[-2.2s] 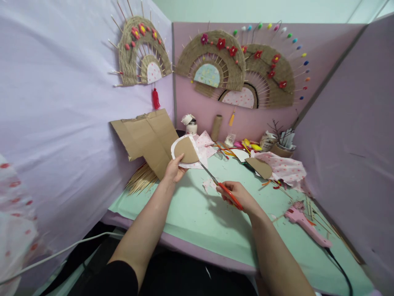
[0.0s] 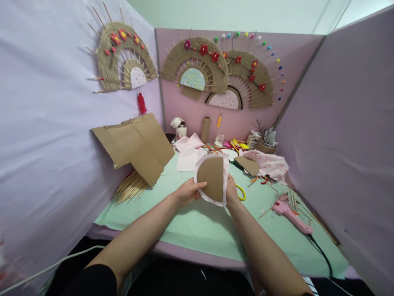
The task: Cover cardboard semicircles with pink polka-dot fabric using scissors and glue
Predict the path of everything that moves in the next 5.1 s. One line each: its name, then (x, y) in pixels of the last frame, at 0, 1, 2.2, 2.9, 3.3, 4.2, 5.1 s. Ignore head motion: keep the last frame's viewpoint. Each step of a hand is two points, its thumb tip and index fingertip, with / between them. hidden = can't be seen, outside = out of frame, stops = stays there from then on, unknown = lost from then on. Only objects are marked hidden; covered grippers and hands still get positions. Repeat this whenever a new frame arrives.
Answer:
cardboard semicircle with pink polka-dot fabric: (212, 178) (210, 177) (214, 179) (214, 179) (208, 174) (194, 181) (186, 180)
red and yellow handled scissors: (238, 190) (238, 190) (238, 190) (238, 190) (238, 190) (228, 184) (230, 176)
left hand: (207, 184)/(211, 178) (211, 185)/(215, 179) (204, 175)/(204, 178) (209, 182)/(215, 179) (207, 179)/(209, 174) (193, 174)/(196, 168) (185, 173)/(189, 166)
right hand: (216, 171)/(212, 173) (222, 171)/(218, 177) (224, 170)/(219, 175) (226, 169)/(219, 174) (215, 174)/(215, 172) (229, 180)/(231, 181) (223, 181)/(225, 176)

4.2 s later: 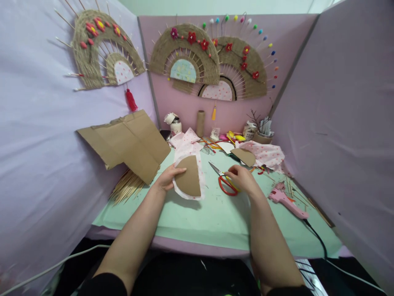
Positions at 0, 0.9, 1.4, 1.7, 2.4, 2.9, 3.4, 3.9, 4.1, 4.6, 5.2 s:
cardboard semicircle with pink polka-dot fabric: (189, 176) (182, 176) (180, 180) (180, 181) (181, 183) (181, 184) (180, 177) (193, 172) (197, 168) (175, 153) (181, 156)
red and yellow handled scissors: (223, 177) (224, 168) (214, 170) (215, 172) (218, 176) (218, 177) (221, 167) (216, 170) (220, 168) (208, 176) (207, 178)
left hand: (187, 169)/(191, 163) (180, 169)/(184, 162) (178, 172)/(184, 162) (177, 173)/(184, 162) (179, 176)/(186, 167) (179, 177)/(186, 167) (178, 170)/(183, 161) (193, 172)/(196, 165) (197, 174)/(201, 169) (177, 157)/(180, 150) (182, 161)/(186, 154)
right hand: (225, 172)/(227, 174) (219, 174)/(220, 169) (214, 186)/(214, 168) (214, 183)/(214, 172) (217, 183)/(224, 183) (217, 183)/(225, 184) (217, 174)/(223, 175) (203, 177)/(211, 176) (207, 172)/(214, 172) (201, 178)/(203, 183) (202, 176)/(201, 187)

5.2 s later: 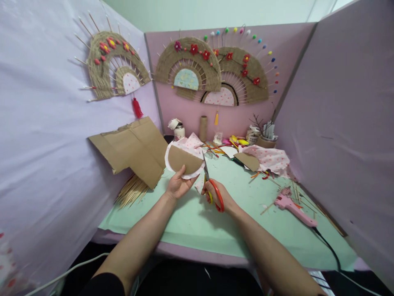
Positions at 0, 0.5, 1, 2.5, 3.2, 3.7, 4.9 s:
cardboard semicircle with pink polka-dot fabric: (184, 160) (188, 165) (182, 160) (185, 171) (185, 171) (185, 171) (195, 167)
red and yellow handled scissors: (209, 183) (211, 181) (212, 180) (213, 200) (213, 199) (213, 199) (225, 181)
left hand: (185, 165)/(189, 158) (188, 167)/(196, 163) (184, 166)/(186, 159) (180, 171)/(183, 168) (180, 172)/(184, 169) (180, 172)/(182, 169) (196, 174)/(196, 164)
right hand: (205, 181)/(204, 191) (208, 178)/(204, 188) (208, 180)/(208, 188) (214, 210)/(218, 208) (214, 208)/(219, 208) (213, 208)/(219, 208) (224, 172)/(222, 173)

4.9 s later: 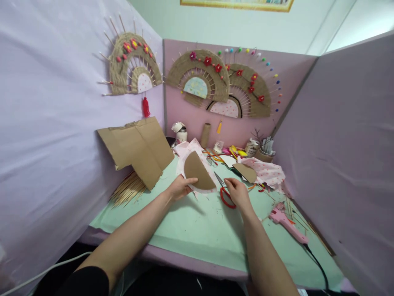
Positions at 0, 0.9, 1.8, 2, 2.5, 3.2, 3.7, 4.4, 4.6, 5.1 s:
cardboard semicircle with pink polka-dot fabric: (198, 172) (209, 187) (201, 179) (201, 178) (204, 182) (205, 184) (206, 185) (206, 185) (206, 184) (205, 182)
pink hot glue gun: (286, 223) (286, 223) (284, 213) (306, 204) (281, 197) (235, 183) (234, 184) (236, 187) (235, 188) (235, 190)
left hand: (198, 179)/(198, 169) (212, 196)/(211, 186) (201, 180)/(202, 173) (201, 180)/(202, 173) (204, 182)/(205, 178) (204, 186)/(207, 180) (206, 188)/(209, 182) (206, 189)/(210, 183) (206, 189)/(209, 181) (204, 186)/(207, 179)
right hand: (224, 180)/(222, 181) (218, 181)/(215, 184) (286, 218)/(288, 217) (304, 206)/(302, 206) (282, 192)/(264, 193) (237, 190)/(226, 193) (236, 192)/(227, 195) (237, 195)/(229, 197) (237, 196)/(229, 199) (236, 198)/(230, 203)

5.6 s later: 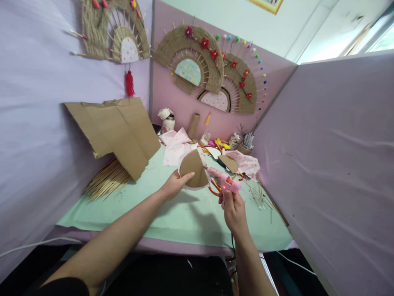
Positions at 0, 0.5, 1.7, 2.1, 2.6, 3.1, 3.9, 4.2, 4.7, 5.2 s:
cardboard semicircle with pink polka-dot fabric: (194, 169) (191, 167) (188, 165) (187, 163) (187, 163) (186, 162) (192, 166) (193, 165) (192, 168) (189, 167)
pink hot glue gun: (225, 182) (224, 182) (223, 184) (223, 184) (223, 185) hidden hidden (252, 200) stops
left hand: (194, 173)/(197, 167) (192, 170)/(193, 161) (190, 167)/(189, 158) (189, 165)/(187, 157) (188, 165)/(186, 157) (187, 164)/(184, 156) (189, 170)/(190, 159) stops

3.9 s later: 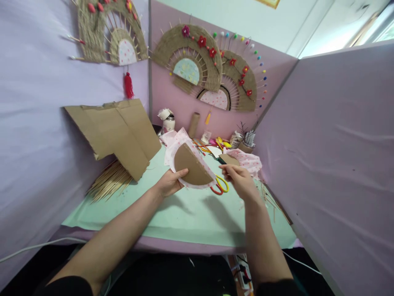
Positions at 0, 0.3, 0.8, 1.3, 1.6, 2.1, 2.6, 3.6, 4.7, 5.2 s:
cardboard semicircle with pink polka-dot fabric: (192, 166) (193, 165) (192, 168) (190, 167) (188, 166) (187, 165) (195, 173) (198, 182) (196, 175) (193, 172)
left hand: (189, 170)/(190, 159) (190, 169)/(191, 160) (192, 170)/(192, 162) (190, 169)/(190, 162) (190, 168)/(189, 161) (189, 166)/(187, 158) (195, 176)/(196, 171) (199, 184)/(201, 181) (197, 177)/(198, 172) (195, 173)/(195, 168)
right hand: (227, 166)/(219, 168) (202, 161)/(197, 165) (202, 165)/(196, 168) (206, 163)/(198, 170) (200, 169)/(199, 176) (201, 170)/(199, 176) (202, 166)/(204, 176) (208, 162)/(209, 174) (206, 163)/(204, 175) (201, 166)/(202, 176)

